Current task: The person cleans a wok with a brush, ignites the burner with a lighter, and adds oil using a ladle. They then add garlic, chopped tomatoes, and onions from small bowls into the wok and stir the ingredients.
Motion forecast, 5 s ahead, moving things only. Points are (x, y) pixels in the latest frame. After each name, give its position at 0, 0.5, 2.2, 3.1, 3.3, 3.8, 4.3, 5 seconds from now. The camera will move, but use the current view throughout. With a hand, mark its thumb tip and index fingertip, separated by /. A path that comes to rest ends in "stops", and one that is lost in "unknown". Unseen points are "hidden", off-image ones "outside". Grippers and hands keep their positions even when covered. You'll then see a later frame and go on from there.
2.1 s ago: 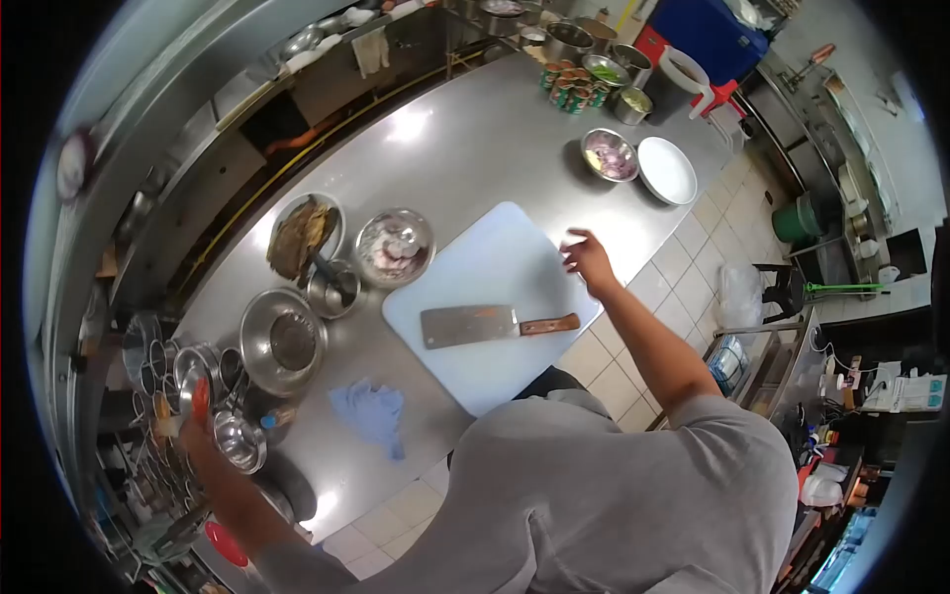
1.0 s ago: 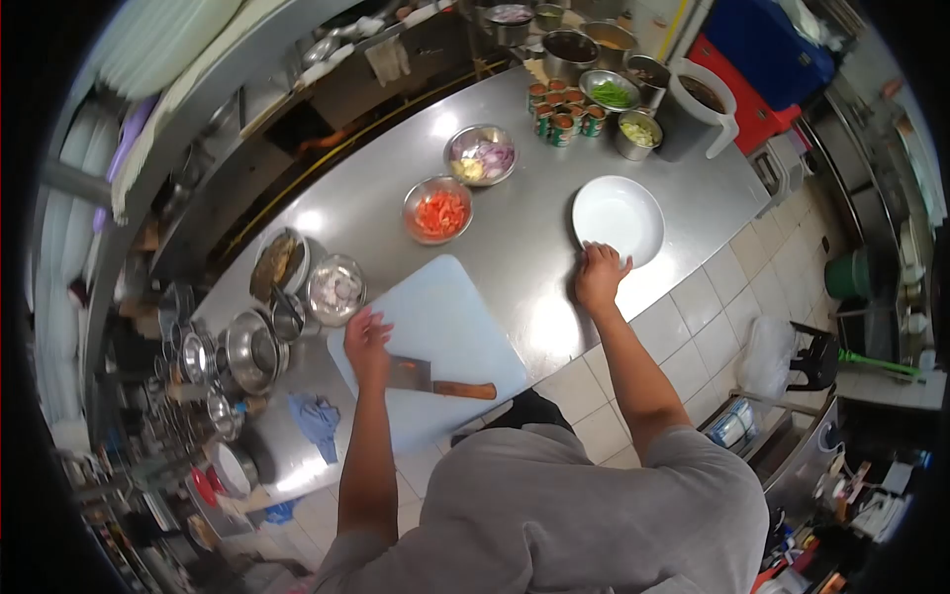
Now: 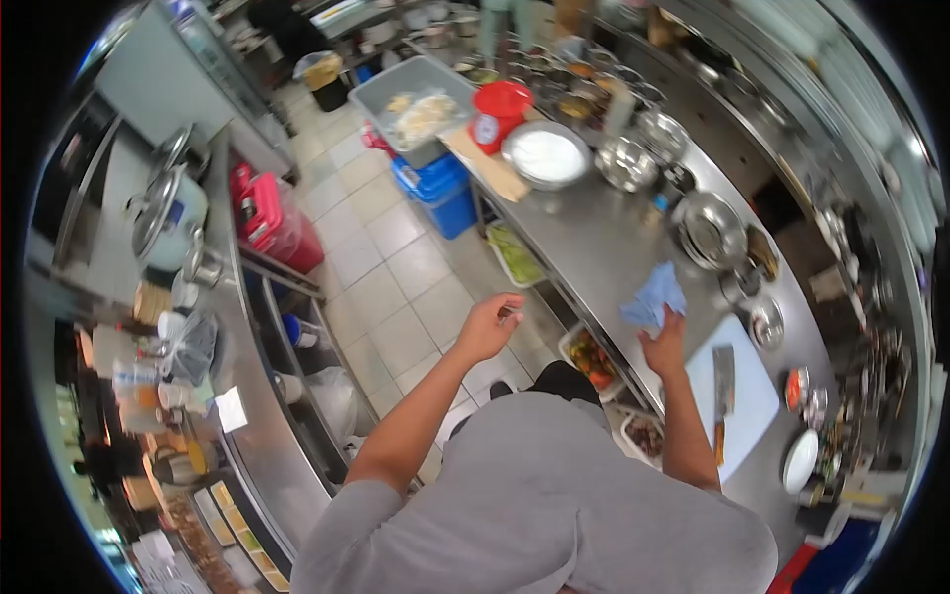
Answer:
left hand: (521, 317)/(522, 301) (321, 263)/(316, 260) (278, 116)/(278, 117) outside outside outside outside outside
right hand: (641, 334)/(665, 304) (473, 202)/(482, 176) (331, 27)/(334, 23) outside outside outside (528, 15)/(527, 19) (522, 32)/(520, 33)

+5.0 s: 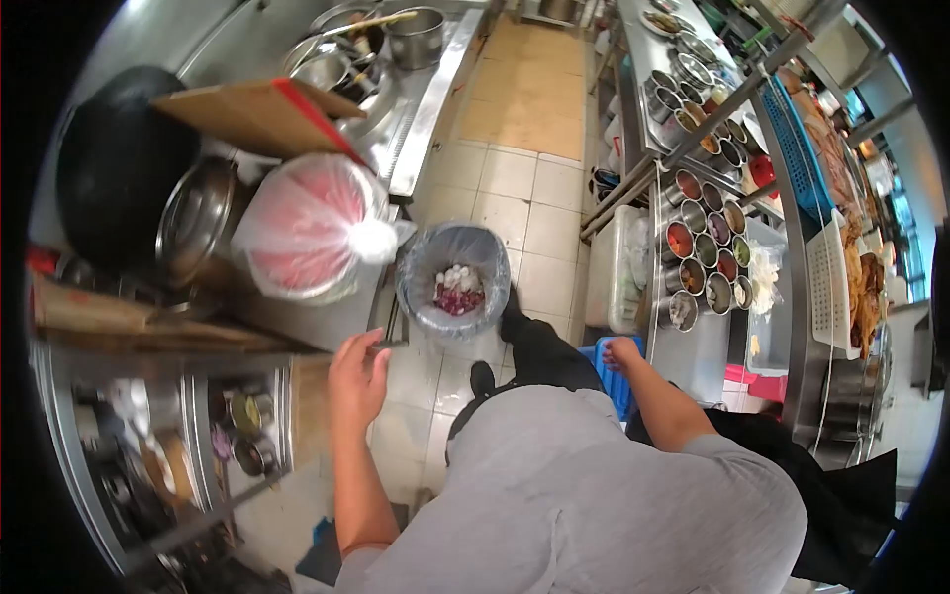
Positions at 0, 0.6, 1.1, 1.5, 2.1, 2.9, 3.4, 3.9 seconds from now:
left hand: (387, 356)/(380, 335) (533, 112)/(531, 104) (514, 52)/(510, 50) outside outside outside outside outside
right hand: (603, 342)/(603, 344) (613, 225)/(611, 226) (580, 53)/(577, 56) (623, 56)/(623, 60) outside outside outside outside

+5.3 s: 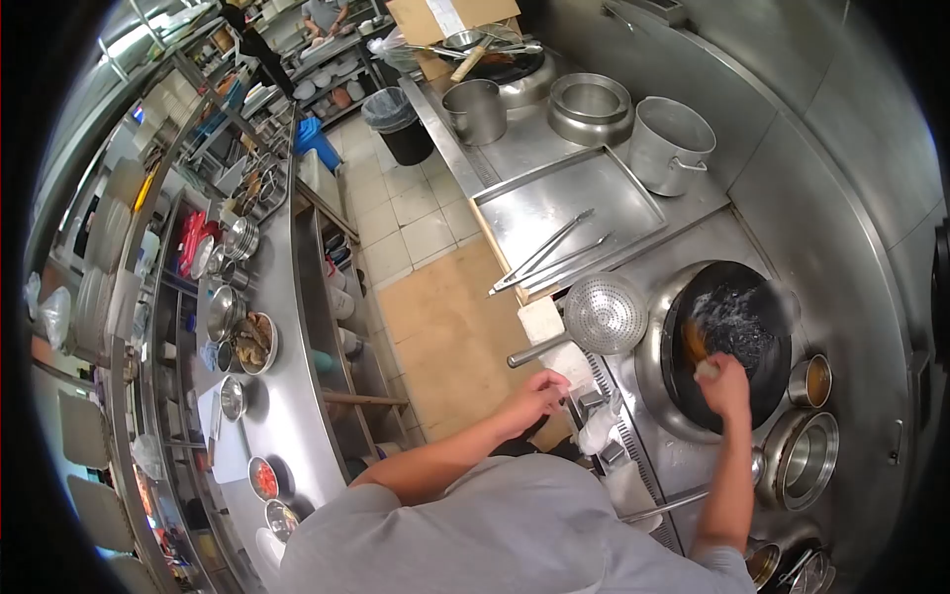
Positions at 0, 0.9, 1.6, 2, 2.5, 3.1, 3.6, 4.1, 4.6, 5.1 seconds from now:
bamboo wok brush: (699, 352) (692, 488) (669, 477) stops
yellow long-neck lighter: hidden hidden hidden hidden (141, 196) (141, 196) (152, 192) (155, 182) (159, 168) (599, 366)
left hand: (565, 388)/(569, 386) (631, 381)/(632, 384) (513, 352)/(514, 351) (420, 405)/(427, 401) (324, 409)/(326, 403) (256, 444)/(256, 441) (259, 458)/(260, 458) (243, 427)/(242, 426) (260, 426)/(262, 424) (388, 339)/(392, 330)
right hand: (700, 377)/(711, 362) (665, 493)/(682, 505) (563, 494)/(575, 487) (560, 503)/(570, 496) (422, 391)/(423, 379) (132, 216)/(133, 209) (143, 205)/(149, 196) (138, 190)/(146, 176) (156, 187)/(155, 188) (575, 394)/(592, 382)

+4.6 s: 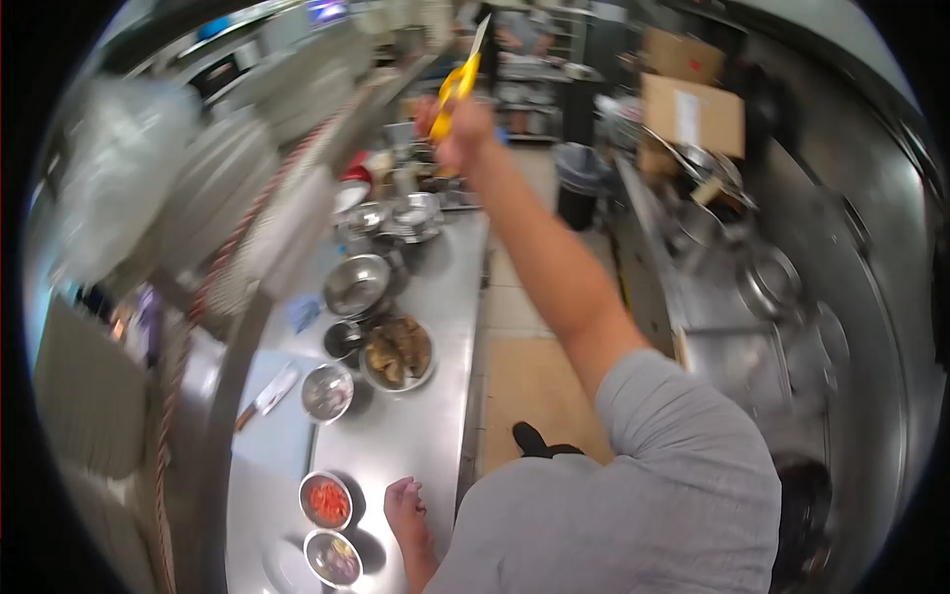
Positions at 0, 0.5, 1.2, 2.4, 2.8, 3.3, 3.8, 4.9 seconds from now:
black wok with loop handles: (802, 520) (802, 520) (795, 523) (841, 473) (843, 491) (846, 509) (818, 536) (797, 464)
yellow long-neck lighter: (465, 79) (752, 520) outside outside (783, 541) (773, 592) (633, 584) (638, 433)
left hand: (411, 485)/(410, 482) (645, 461)/(646, 453) (759, 561)/(762, 551) (862, 461)/(852, 452) (859, 467)/(848, 465) (829, 521)/(822, 510) (766, 568)/(764, 561) (636, 405)/(633, 391)
right hand: (441, 98)/(432, 97) (740, 537)/(748, 530) outside outside (785, 549)/(784, 546) outside outside/(633, 593) (631, 442)/(636, 441)

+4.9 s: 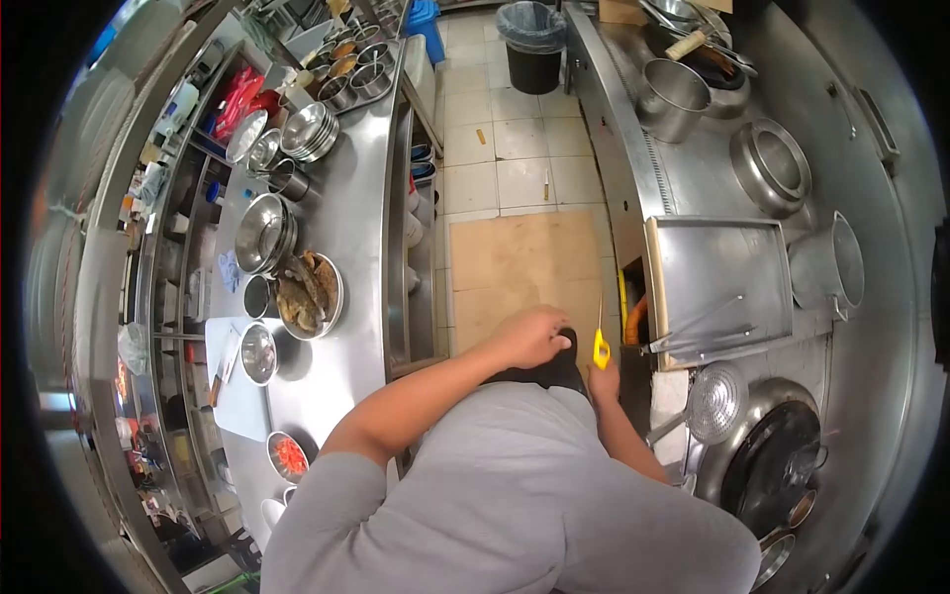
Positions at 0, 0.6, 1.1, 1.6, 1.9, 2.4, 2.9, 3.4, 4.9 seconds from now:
yellow long-neck lighter: (601, 346) (452, 141) (477, 126) (466, 126) (458, 127) (457, 134) (479, 81) outside outside
small knife with orange handle: (546, 187) (546, 187) (546, 187) (546, 183) (523, 153) (489, 135) (503, 80) outside outside
orange knife sheath: (481, 137) (481, 137) (481, 137) (481, 137) (481, 137) (482, 138) (487, 77) outside outside
left hand: (568, 344)/(568, 320) (468, 144)/(464, 148) (483, 123)/(485, 129) (469, 124)/(473, 128) (466, 125)/(465, 129) (465, 132)/(462, 134) (494, 76)/(486, 84) outside outside
right hand: (590, 360)/(598, 356) (513, 151)/(517, 151) (554, 169)/(559, 171) (546, 187)/(553, 185) (518, 155)/(521, 155) (481, 141)/(487, 144) (493, 86)/(494, 86) outside outside

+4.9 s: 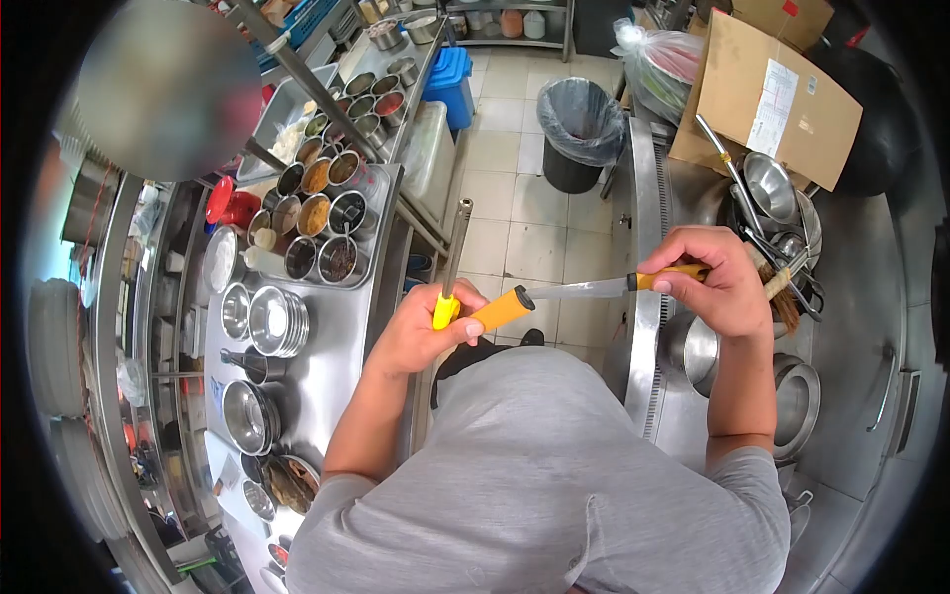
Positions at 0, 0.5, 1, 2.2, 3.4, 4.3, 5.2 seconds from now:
yellow long-neck lighter: (447, 307) (411, 379) hidden (91, 421) hidden hidden hidden
small knife with orange handle: (623, 284) (477, 377) (90, 408) hidden hidden hidden hidden
orange knife sheath: (502, 309) (442, 397) (99, 463) hidden hidden hidden hidden
left hand: (480, 327)/(482, 315) (433, 408)/(433, 384) unknown
right hand: (655, 285)/(652, 273) (491, 372)/(465, 360) (85, 445)/(82, 448) (546, 572)/(548, 569) outside outside outside

